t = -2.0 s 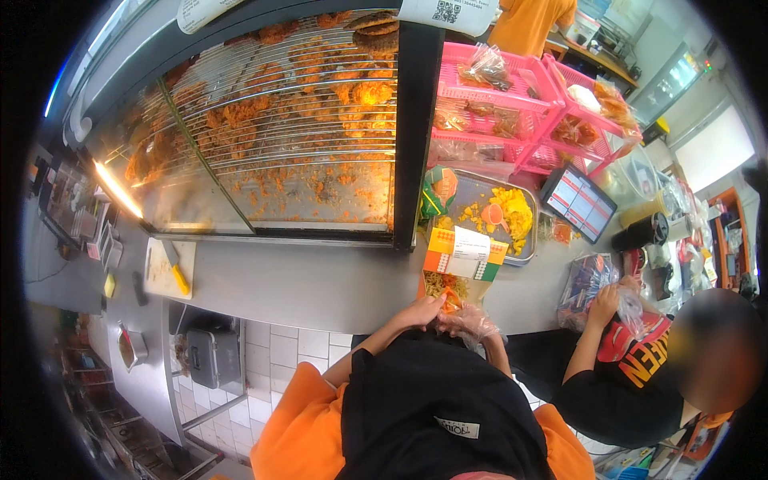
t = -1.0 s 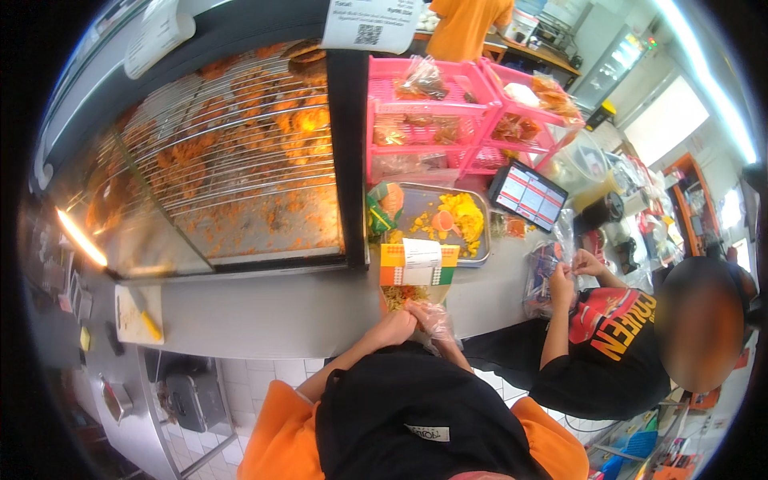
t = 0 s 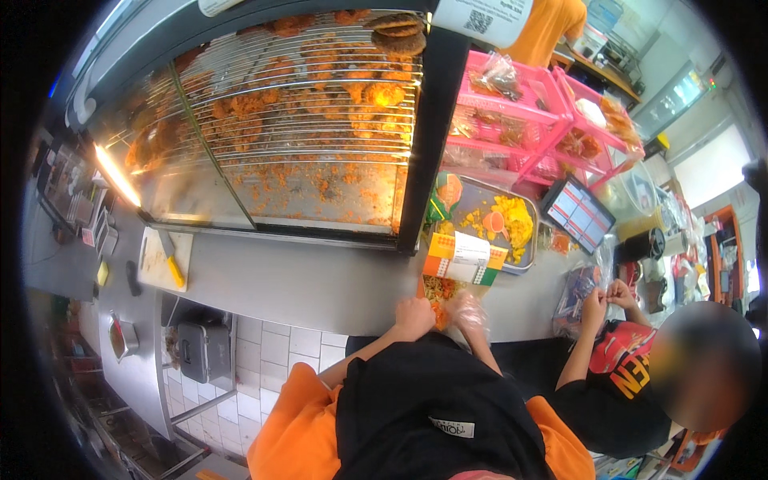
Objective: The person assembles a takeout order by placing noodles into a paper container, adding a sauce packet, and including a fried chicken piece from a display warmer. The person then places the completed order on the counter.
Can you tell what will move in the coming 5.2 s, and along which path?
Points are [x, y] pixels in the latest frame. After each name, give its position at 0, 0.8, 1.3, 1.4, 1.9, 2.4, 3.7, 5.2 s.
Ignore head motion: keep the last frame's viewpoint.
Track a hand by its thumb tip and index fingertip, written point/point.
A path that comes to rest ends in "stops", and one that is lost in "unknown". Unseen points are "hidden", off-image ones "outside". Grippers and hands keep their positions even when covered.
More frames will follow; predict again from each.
paper takeout box of noodles: [458, 276] [458, 276] [458, 276] [458, 276] [458, 276] [458, 276] [458, 276] [453, 300]
orange sauce packet: [442, 317] hidden hidden hidden hidden hidden hidden [488, 317]
thin orange packet strip: [420, 289] [387, 305] [390, 304] [388, 304] [386, 304] [392, 302] [392, 303] hidden
left hand: [432, 309]/[421, 312] [390, 285]/[378, 305] [392, 284]/[376, 303] [393, 283]/[376, 302] [390, 281]/[374, 302] [396, 281]/[379, 301] [396, 282]/[389, 302] [464, 264]/[457, 265]
right hand: [444, 302]/[458, 302] [447, 299]/[451, 290] [446, 312]/[459, 314] [435, 312]/[450, 310] [459, 297]/[459, 286] [437, 308]/[436, 304] [440, 311]/[439, 309] [502, 320]/[502, 319]

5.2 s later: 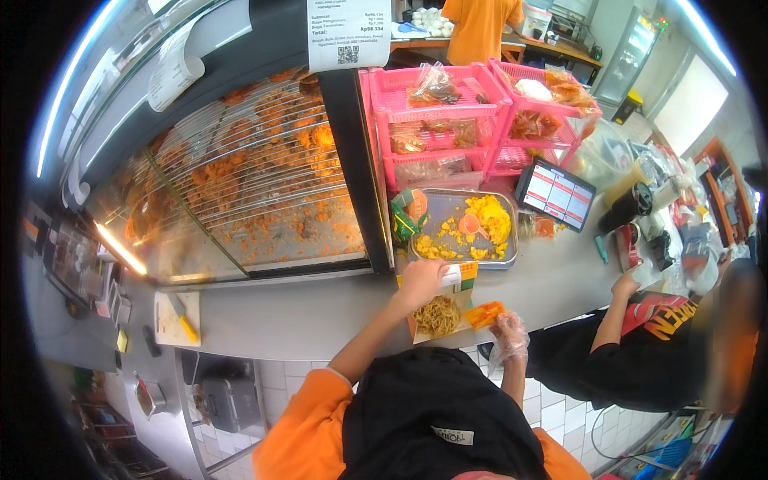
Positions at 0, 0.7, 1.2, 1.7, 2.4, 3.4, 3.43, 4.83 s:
paper takeout box of noodles: [439, 305] [374, 327] [305, 326] [300, 340] outside [123, 443] [122, 438] [107, 322]
orange sauce packet: [484, 314] [444, 297] [435, 251] [406, 275] hidden hidden hidden hidden
left hand: [445, 269]/[441, 271] [363, 308]/[366, 302] [309, 304]/[314, 298] [279, 325]/[282, 321] outside [113, 440]/[114, 439] [111, 435]/[112, 434] [89, 295]/[94, 295]
right hand: [499, 315]/[499, 314] [456, 292]/[457, 290] [427, 254]/[438, 252] [358, 317]/[363, 307] [203, 466]/[205, 460] [134, 427]/[138, 424] [133, 423]/[137, 420] [103, 296]/[108, 297]

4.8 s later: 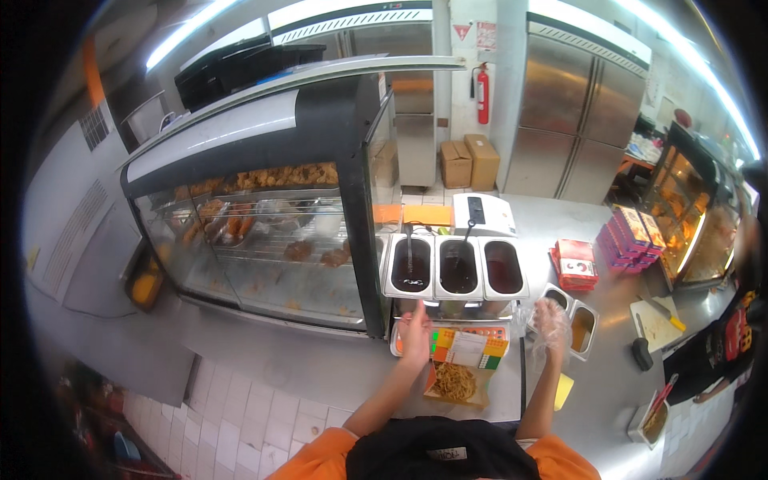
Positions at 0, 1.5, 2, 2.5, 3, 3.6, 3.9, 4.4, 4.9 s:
steel pan of dark sauce: [410, 265] [328, 364] [319, 351] stops
steel pan of dark sauce: [458, 266] [458, 266] [458, 266] [444, 296] [360, 408] [312, 395] [269, 376] [261, 352] [264, 341]
black sauce ladle: [409, 244] [349, 349] stops
left hand: [426, 305]/[423, 308] [300, 371]/[299, 367] [415, 309]/[412, 299] [429, 316]/[434, 304] [333, 414]/[350, 402] [287, 380]/[285, 376] [256, 355]/[257, 345] [243, 334]/[234, 327] [433, 292]/[430, 283]
right hand: [539, 305]/[537, 311] [545, 287]/[539, 295] [567, 329]/[555, 330] [571, 350]/[557, 351] [535, 329]/[527, 334] [523, 330]/[517, 333] [529, 334]/[525, 334] [535, 334]/[530, 334] [550, 346]/[546, 345]

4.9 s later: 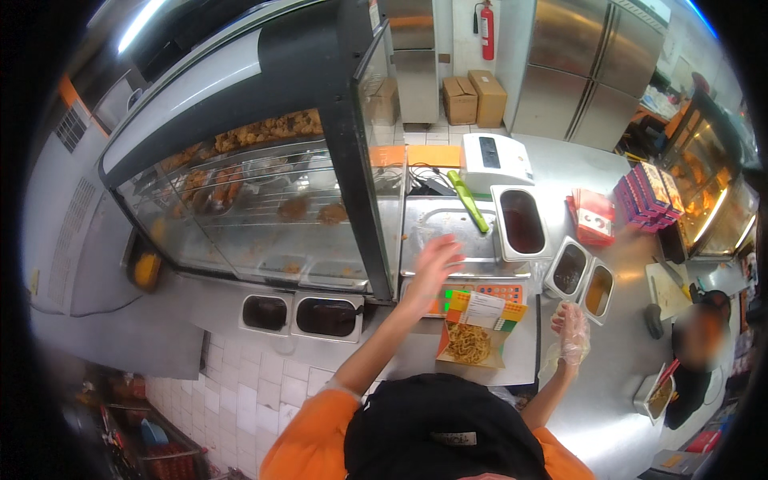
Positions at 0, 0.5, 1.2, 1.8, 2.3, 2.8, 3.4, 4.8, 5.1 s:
paper takeout box of noodles: [478, 330] [478, 330] [478, 330] [478, 330] [478, 330] [478, 330] [478, 330] [509, 261] [481, 236]
steel pan of red sauce: [522, 222] [519, 237] [211, 337] [220, 306] stops
sliding glass door: [270, 216] [270, 216] [270, 216] [270, 216] [270, 216] [266, 213] [242, 218] [204, 214] [204, 214]
left hand: [446, 249]/[442, 237] [503, 231]/[507, 221] [201, 341]/[202, 313] [218, 316]/[213, 318] [218, 297]/[205, 306] [283, 238]/[270, 213] [254, 250]/[252, 243] [254, 289]/[257, 287] [244, 293]/[246, 292]
right hand: [570, 309]/[565, 306] [595, 328]/[589, 326] [535, 274]/[534, 270] [379, 273]/[379, 279] [404, 276]/[406, 274] [379, 247]/[382, 249] [284, 167]/[284, 153] [538, 285]/[538, 285] [518, 243]/[535, 242]

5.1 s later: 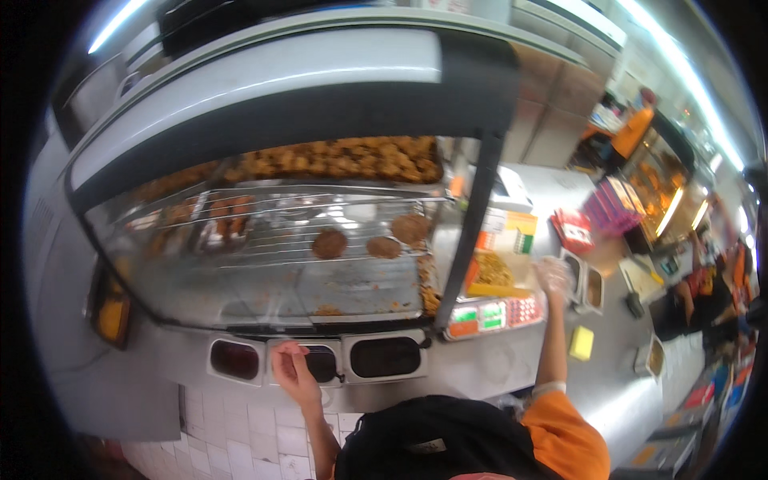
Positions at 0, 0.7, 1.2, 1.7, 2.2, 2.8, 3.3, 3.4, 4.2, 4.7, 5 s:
black sauce ladle: [419, 346] [419, 346] [419, 346] [419, 346] [419, 346] [419, 346] [417, 352] [417, 353] [415, 361] [415, 361] [410, 367]
handful of fried chicken pieces: hidden hidden hidden [333, 153] [393, 176] [505, 269] hidden hidden hidden hidden hidden
left hand: [295, 348]/[296, 347] [300, 356]/[301, 355] [290, 355]/[291, 354] [303, 360]/[304, 360] [317, 356]/[318, 356] [340, 342]/[341, 344] [330, 356]/[330, 354] [327, 360]/[326, 358] [313, 366]/[313, 364] [322, 363]/[322, 360] [320, 365]/[319, 362]
right hand: [535, 259]/[546, 256] [318, 151]/[325, 134] [326, 161]/[332, 142] [340, 162]/[324, 146] [417, 221]/[380, 220] [508, 274]/[504, 259] [429, 333]/[431, 332] [418, 341]/[419, 340] [417, 366]/[423, 359] [423, 365]/[428, 358] [421, 372]/[421, 366]

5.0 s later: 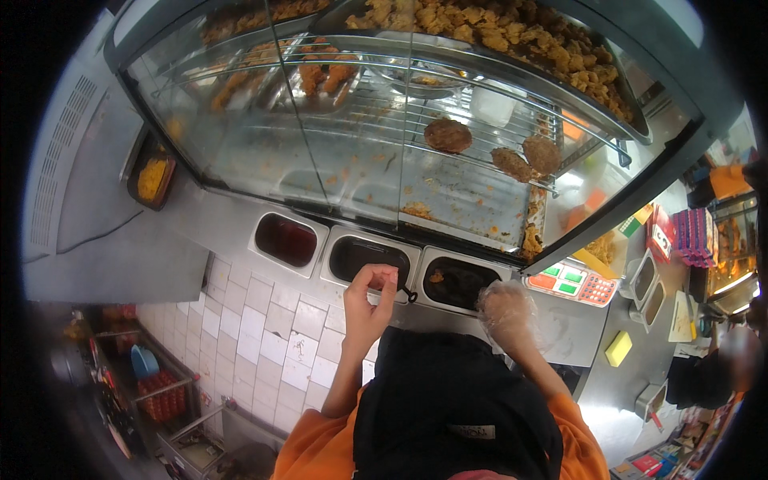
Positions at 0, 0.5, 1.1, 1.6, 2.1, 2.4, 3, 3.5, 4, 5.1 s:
paper takeout box of noodles: [604, 245] [604, 245] [604, 245] [604, 245] [604, 245] [604, 245] [604, 245] [590, 230] [617, 288] outside
black sauce ladle: [478, 301] [481, 298] [501, 297] [501, 297] [501, 297] [501, 297] [501, 297] [501, 297] hidden hidden
sliding glass door: [350, 126] [350, 126] [350, 126] [350, 126] [350, 126] [350, 126] [351, 103] [544, 169] hidden hidden
handful of fried chicken pieces: hidden hidden hidden [490, 44] [496, 43] [575, 147] [599, 246] stops
left hand: [393, 276]/[393, 272] [397, 276]/[397, 271] [396, 267]/[397, 263] [386, 272]/[386, 268] [367, 275]/[367, 268] [336, 231]/[335, 225] [332, 116]/[291, 81] [504, 178]/[459, 112] [623, 275]/[615, 246] outside
right hand: [486, 311]/[488, 304] [489, 307]/[490, 302] [597, 204]/[595, 169] [483, 52]/[485, 33] [519, 60]/[498, 28] [596, 186]/[599, 156] [612, 240]/[609, 230] [594, 239]/[595, 232] [606, 308]/[607, 300] outside

